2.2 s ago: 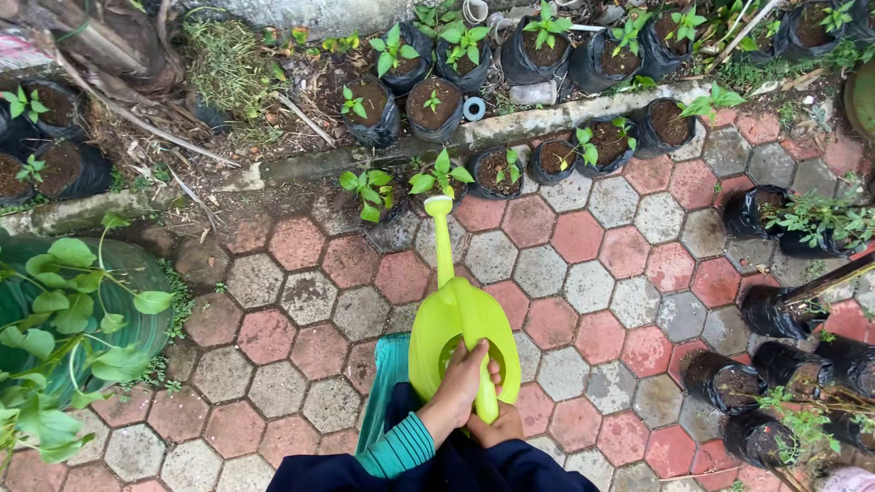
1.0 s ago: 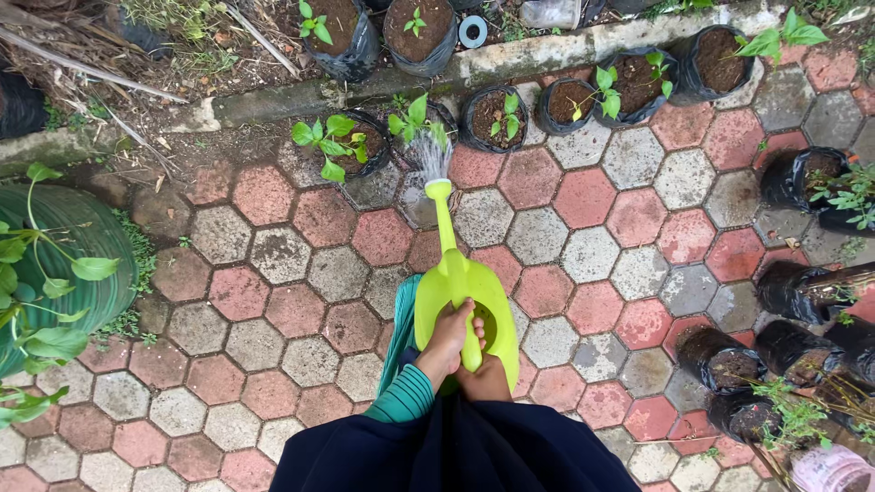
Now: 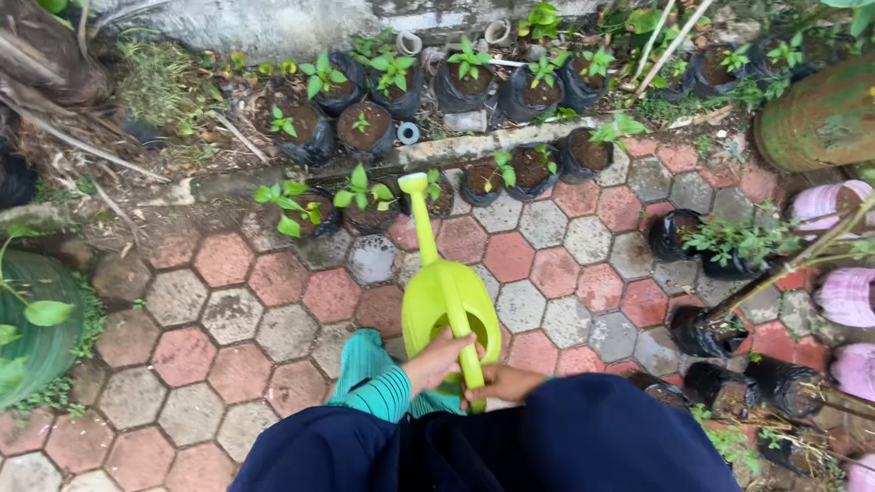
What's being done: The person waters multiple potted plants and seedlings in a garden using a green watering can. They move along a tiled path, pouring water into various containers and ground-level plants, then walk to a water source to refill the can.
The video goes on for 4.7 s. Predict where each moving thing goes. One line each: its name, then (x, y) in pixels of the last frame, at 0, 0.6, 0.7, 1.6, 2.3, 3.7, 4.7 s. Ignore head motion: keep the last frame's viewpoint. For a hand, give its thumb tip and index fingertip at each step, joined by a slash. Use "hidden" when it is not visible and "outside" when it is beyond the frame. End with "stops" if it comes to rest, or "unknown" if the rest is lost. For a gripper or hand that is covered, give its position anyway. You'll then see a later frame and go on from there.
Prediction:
green watering can: (450, 309) (487, 305) (487, 304) (492, 303) (505, 290) (575, 259) (606, 254)
left hand: (472, 335)/(473, 333) (501, 310)/(499, 312) (498, 306)/(496, 307) (498, 287)/(499, 290) (528, 290)/(529, 285) (580, 245)/(581, 246) (623, 247)/(625, 249)
right hand: (467, 396)/(457, 396) (487, 364)/(487, 363) (491, 357)/(491, 354) (497, 330)/(501, 333) (519, 333)/(521, 333) (585, 277)/(586, 282) (621, 279)/(622, 282)

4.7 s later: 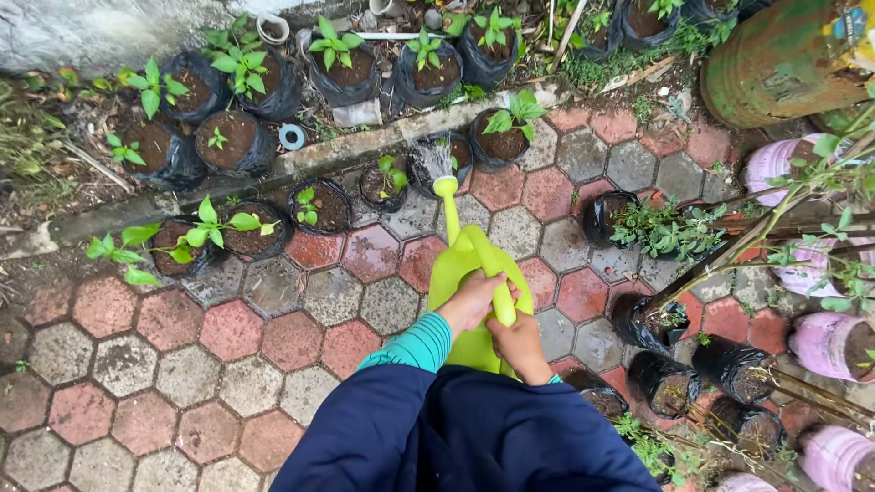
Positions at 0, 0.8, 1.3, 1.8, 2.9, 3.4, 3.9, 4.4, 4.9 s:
green watering can: (480, 287) (545, 260) (577, 245) (579, 239) (575, 79) (570, 70) (570, 59) (525, 59) (523, 99)
left hand: (502, 274)/(507, 274) (558, 248)/(561, 249) (585, 233)/(587, 236) (597, 240)/(599, 240) (629, 70)/(629, 78) (615, 58)/(607, 66) (601, 51)/(595, 56) (539, 36)/(543, 45) (520, 80)/(524, 90)
right hand: (490, 320)/(493, 323) (557, 288)/(557, 287) (583, 269)/(584, 269) (592, 276)/(592, 276) (599, 102)/(599, 117) (588, 87)/(586, 91) (588, 78)/(582, 89) (550, 61)/(543, 73) (541, 103)/(535, 113)

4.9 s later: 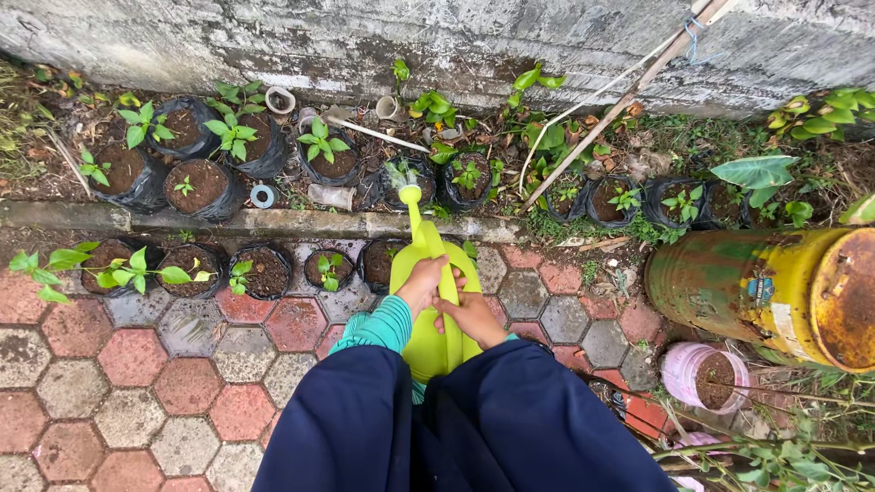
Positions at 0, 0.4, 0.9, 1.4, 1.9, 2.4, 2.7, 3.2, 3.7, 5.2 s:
green watering can: (435, 282) (428, 271) (381, 256) (354, 259) (329, 240) (259, 224) (238, 231) (210, 216) (138, 216) (41, 283)
left hand: (444, 258)/(449, 263) (426, 231)/(434, 237) (375, 211)/(383, 214) (364, 220)/(372, 225) (327, 202)/(338, 204) (264, 187)/(275, 189) (247, 197)/(260, 198) (218, 192)/(231, 195) (148, 190)/(163, 192) (69, 255)/(84, 258)
right hand: (438, 302)/(434, 305) (431, 313)/(431, 306) (377, 288)/(382, 285) (349, 289)/(356, 287) (321, 278)/(327, 272) (245, 255)/(252, 251) (217, 258)/(226, 253) (190, 258)/(199, 251) (100, 254)/(111, 245) outside/(7, 315)

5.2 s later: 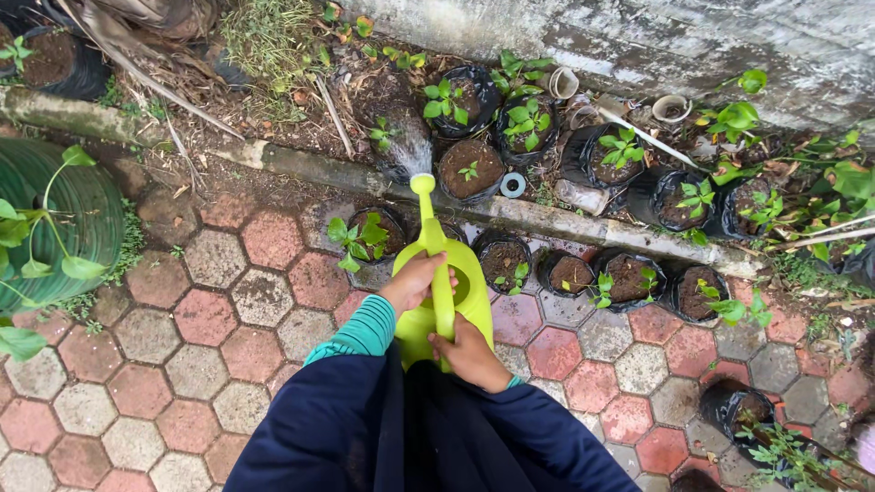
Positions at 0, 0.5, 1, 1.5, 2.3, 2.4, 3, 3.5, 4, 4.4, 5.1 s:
green watering can: (440, 287) (485, 303) (504, 328) outside outside outside outside outside outside outside outside
left hand: (443, 254)/(445, 257) (484, 275)/(485, 281) (512, 343)/(515, 327) outside outside outside outside outside outside outside outside
right hand: (432, 337)/(437, 325) (462, 349)/(469, 339) (498, 422)/(506, 393) outside outside outside outside outside outside outside outside

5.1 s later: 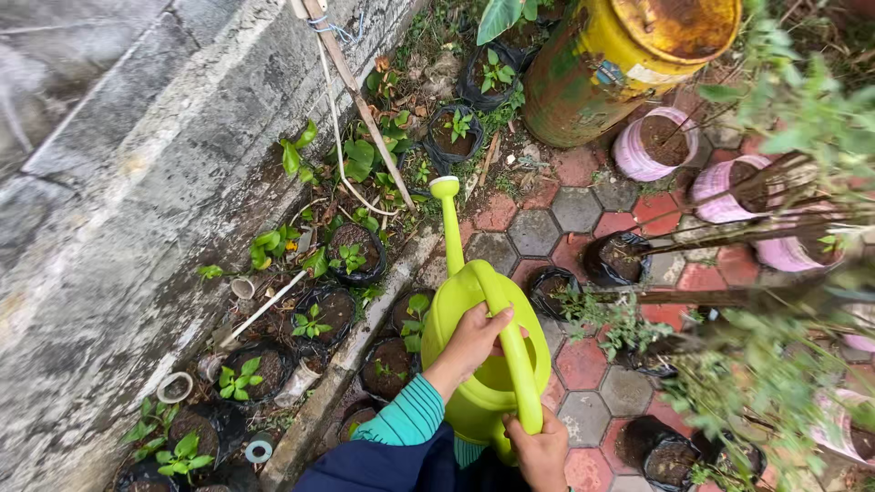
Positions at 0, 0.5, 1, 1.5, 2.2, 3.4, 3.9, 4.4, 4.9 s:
green watering can: (484, 335) (466, 275) (461, 254) (469, 228) (483, 192) (510, 117) (517, 118) (539, 77) (562, 42)
left hand: (508, 310)/(515, 310) (477, 250)/(485, 254) (465, 229)/(473, 235) (479, 219)/(488, 221) (490, 185)/(495, 188) (526, 95)/(530, 98) (549, 104)/(547, 99) (567, 73)/(567, 65) (587, 36)/(584, 27)
right hand: (507, 413)/(511, 412) (479, 334)/(484, 336) (469, 294)/(473, 295) (478, 259)/(480, 261) (484, 215)/(486, 215) (518, 114)/(517, 118) (536, 110)/(534, 108) (553, 72)/(552, 72) (571, 33)/(571, 39)

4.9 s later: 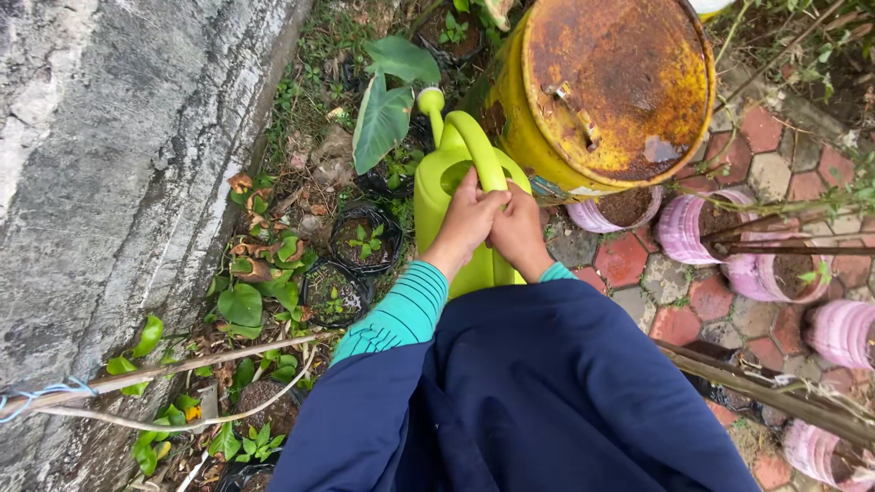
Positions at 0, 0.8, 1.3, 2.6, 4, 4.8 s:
green watering can: (469, 202) (418, 337) (368, 448) outside outside outside
left hand: (504, 193)/(498, 166) (449, 368)/(452, 334) (392, 438)/(398, 414) outside outside outside
right hand: (479, 196)/(481, 195) (433, 373)/(431, 364) outside outside outside outside

